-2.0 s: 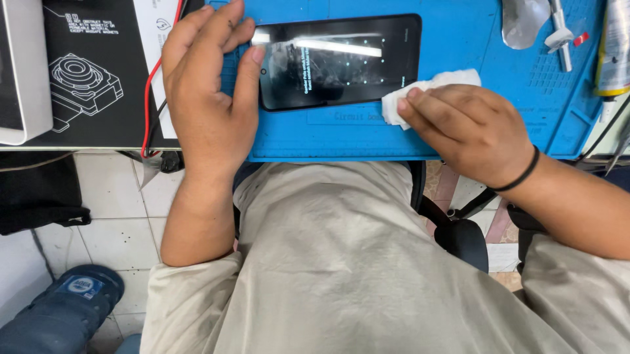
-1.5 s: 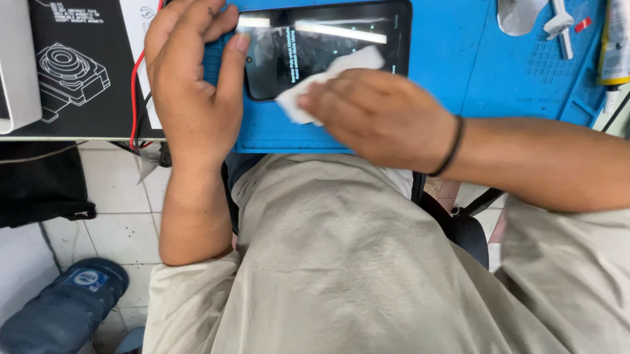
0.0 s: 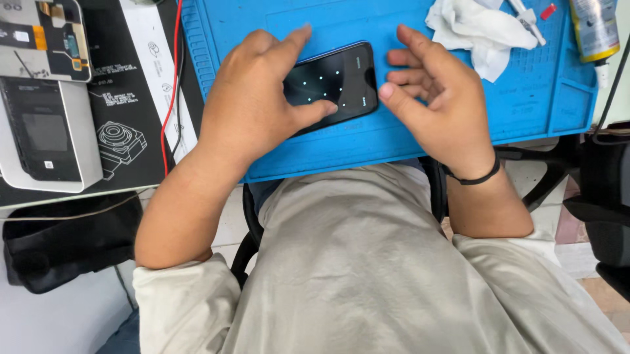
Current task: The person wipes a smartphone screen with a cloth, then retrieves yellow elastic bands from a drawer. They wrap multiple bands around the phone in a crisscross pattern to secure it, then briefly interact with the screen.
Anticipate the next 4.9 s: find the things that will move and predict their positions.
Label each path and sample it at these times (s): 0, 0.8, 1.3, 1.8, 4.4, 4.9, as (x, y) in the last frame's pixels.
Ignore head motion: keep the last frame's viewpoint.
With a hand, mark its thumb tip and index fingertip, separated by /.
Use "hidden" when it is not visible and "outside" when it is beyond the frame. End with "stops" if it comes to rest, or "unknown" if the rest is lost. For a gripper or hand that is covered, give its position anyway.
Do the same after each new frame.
blue-edged smartphone: (310, 91) (346, 83) (361, 93) (358, 98) (316, 32) (307, 39)
left hand: (327, 113)/(307, 29) (338, 108)/(319, 69) (338, 117)/(327, 69) (345, 114)/(333, 76) (325, 16)/outside (316, 23)/outside
right hand: (386, 95)/(402, 34) (374, 113)/(414, 63) (389, 114)/(426, 82) (369, 110)/(405, 75) unknown

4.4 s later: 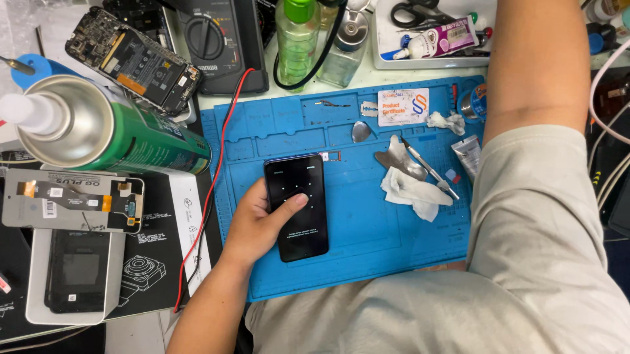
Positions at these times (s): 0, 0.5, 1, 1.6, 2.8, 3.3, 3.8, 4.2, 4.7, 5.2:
blue-edged smartphone: (297, 207) (292, 212) (300, 219) (336, 247) (319, 231) stops
second dark smartphone: hidden hidden hidden hidden (614, 213) (614, 213) (614, 213) (614, 213) (621, 214) outside
left hand: (303, 200)/(299, 186) (297, 204)/(294, 188) (307, 210)/(303, 185) (345, 261)/(335, 218) (302, 263)/(310, 214) (300, 265)/(305, 215) (300, 265)/(307, 216) stops

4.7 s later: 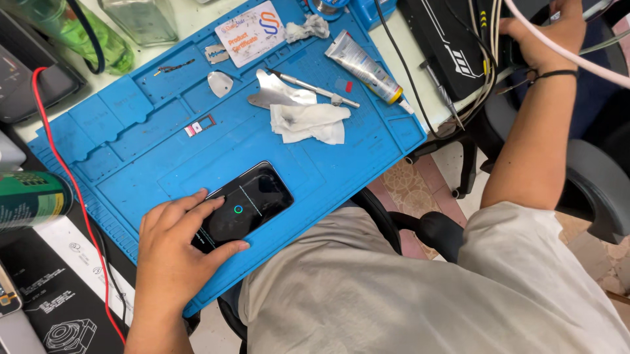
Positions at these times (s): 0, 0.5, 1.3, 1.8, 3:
second dark smartphone: (527, 29) (549, 27) (557, 20) (560, 19) (563, 15)
right hand: (510, 33)/outside (520, 61)/(581, 20) (519, 54)/(589, 17) (520, 53)/(593, 12) (521, 52)/(597, 14)

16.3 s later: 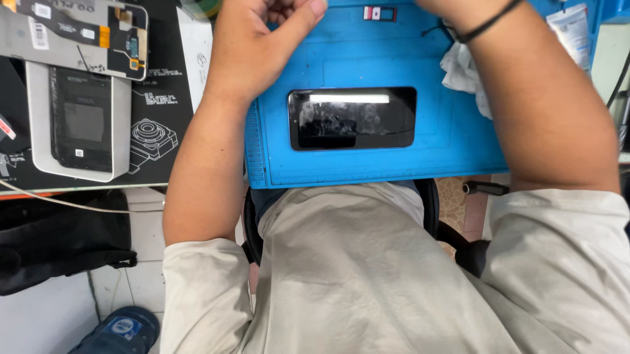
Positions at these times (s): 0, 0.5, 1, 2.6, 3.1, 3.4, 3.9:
blue-edged smartphone: (351, 118) (351, 118) (357, 127) (327, 27) (306, 29) (303, 32) (316, 53)

